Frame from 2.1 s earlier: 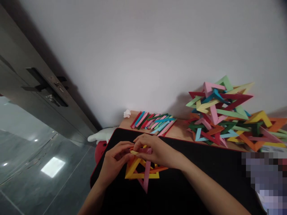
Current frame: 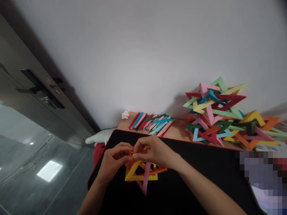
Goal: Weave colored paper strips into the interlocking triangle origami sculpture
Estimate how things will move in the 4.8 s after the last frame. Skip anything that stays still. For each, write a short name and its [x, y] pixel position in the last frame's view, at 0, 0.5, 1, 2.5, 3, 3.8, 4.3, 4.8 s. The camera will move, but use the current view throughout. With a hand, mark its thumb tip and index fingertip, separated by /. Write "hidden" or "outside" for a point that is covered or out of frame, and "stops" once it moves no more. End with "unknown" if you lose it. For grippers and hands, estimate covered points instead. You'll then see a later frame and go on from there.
left hand: [134, 158]/[134, 152] [132, 154]/[134, 152] [135, 156]/[135, 153] [135, 154]/[132, 146] stops
right hand: [134, 159]/[134, 158] [135, 158]/[136, 156] [134, 157]/[128, 155] [135, 154]/[129, 155] [138, 155]/[129, 151] [136, 154]/[127, 150] stops

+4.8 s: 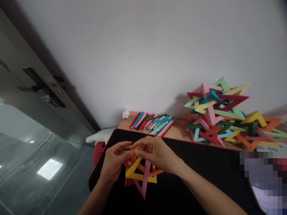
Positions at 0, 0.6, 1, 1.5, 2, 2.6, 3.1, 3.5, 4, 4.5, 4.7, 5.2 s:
small yellow, pink and orange origami sculpture: [141, 171] [143, 168] [142, 171] [139, 176] [139, 178] [139, 177] [140, 160] [139, 161] [139, 155] [139, 155] [138, 155] [138, 161]
left hand: [135, 152]/[132, 144] [135, 156]/[130, 147] [134, 161]/[129, 150] [134, 160]/[130, 151] [132, 161]/[130, 158] [132, 159]/[134, 158] [131, 143]/[131, 145] [132, 145]/[131, 145] [138, 142]/[135, 132] [137, 143]/[133, 131] [136, 142]/[133, 129] [132, 143]/[131, 134]
right hand: [135, 152]/[129, 149] [157, 180]/[155, 163] [162, 168]/[156, 163] [135, 162]/[140, 167] [133, 158]/[136, 166] [134, 157]/[135, 165] [154, 144]/[153, 148] [152, 157]/[145, 154] [143, 166]/[138, 158] [146, 137]/[142, 134] [142, 142]/[137, 139] [142, 147]/[136, 142]

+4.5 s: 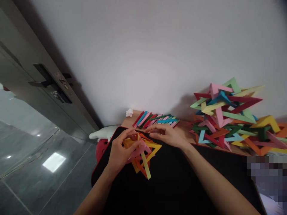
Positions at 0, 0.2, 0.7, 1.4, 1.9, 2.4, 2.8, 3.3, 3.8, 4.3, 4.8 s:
small yellow, pink and orange origami sculpture: [142, 153] [141, 152] [141, 158] [142, 158] [141, 159] [141, 159] [140, 158] [141, 158] [140, 159] [141, 161] [144, 164]
left hand: [141, 141]/[136, 128] [140, 140]/[137, 127] [135, 141]/[135, 132] [139, 144]/[136, 138] [140, 145]/[137, 139] [139, 148]/[138, 139] [139, 146]/[138, 138] [140, 145]/[140, 137] [140, 144]/[139, 138] [140, 143]/[143, 140] [143, 145]/[143, 140]
right hand: [150, 135]/[146, 133] [145, 140]/[140, 137] [145, 145]/[140, 140] [142, 145]/[135, 138] [141, 145]/[138, 141] [141, 144]/[135, 138] [141, 143]/[135, 139] [140, 143]/[136, 140] [139, 143]/[140, 141] [141, 145]/[143, 144] [144, 145]/[145, 144]

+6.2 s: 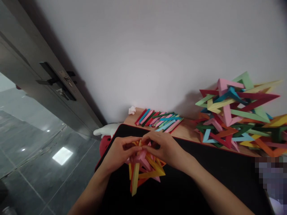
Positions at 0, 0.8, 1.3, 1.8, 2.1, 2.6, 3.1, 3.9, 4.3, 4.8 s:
small yellow, pink and orange origami sculpture: [143, 165] [143, 166] [143, 165] [144, 166] [145, 166] [146, 167] [146, 167] [147, 155] stops
left hand: [143, 149]/[146, 142] [141, 151]/[140, 144] [141, 150]/[140, 144] [142, 151]/[139, 144] [142, 151]/[137, 143] [143, 150]/[137, 140] [144, 150]/[139, 142] [147, 140]/[145, 135] stops
right hand: [143, 146]/[142, 146] [142, 147]/[139, 149] [141, 147]/[139, 149] [142, 149]/[140, 151] [142, 148]/[140, 149] [144, 148]/[141, 150] [145, 149]/[141, 151] [150, 140]/[146, 142] stops

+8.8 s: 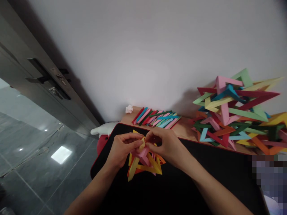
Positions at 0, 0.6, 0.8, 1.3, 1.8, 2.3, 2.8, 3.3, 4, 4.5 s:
small yellow, pink and orange origami sculpture: [144, 157] [145, 156] [145, 156] [145, 157] [145, 157] [144, 158] [144, 159] [143, 159] [144, 167] [145, 164]
left hand: [145, 142]/[143, 138] [146, 141]/[144, 138] [146, 141]/[144, 137] [145, 141]/[145, 137] [146, 140]/[148, 138] [146, 140]/[148, 139] [146, 140]/[149, 142] [146, 142]/[148, 142] [145, 155]/[147, 155] [147, 154]/[148, 150]
right hand: [148, 144]/[146, 145] [146, 141]/[147, 143] [146, 141]/[147, 142] [147, 143]/[147, 143] [154, 147]/[151, 148] [153, 146]/[149, 146] [152, 146]/[148, 146] [153, 151]/[150, 149] [150, 158]/[146, 158] [149, 153]/[145, 153]

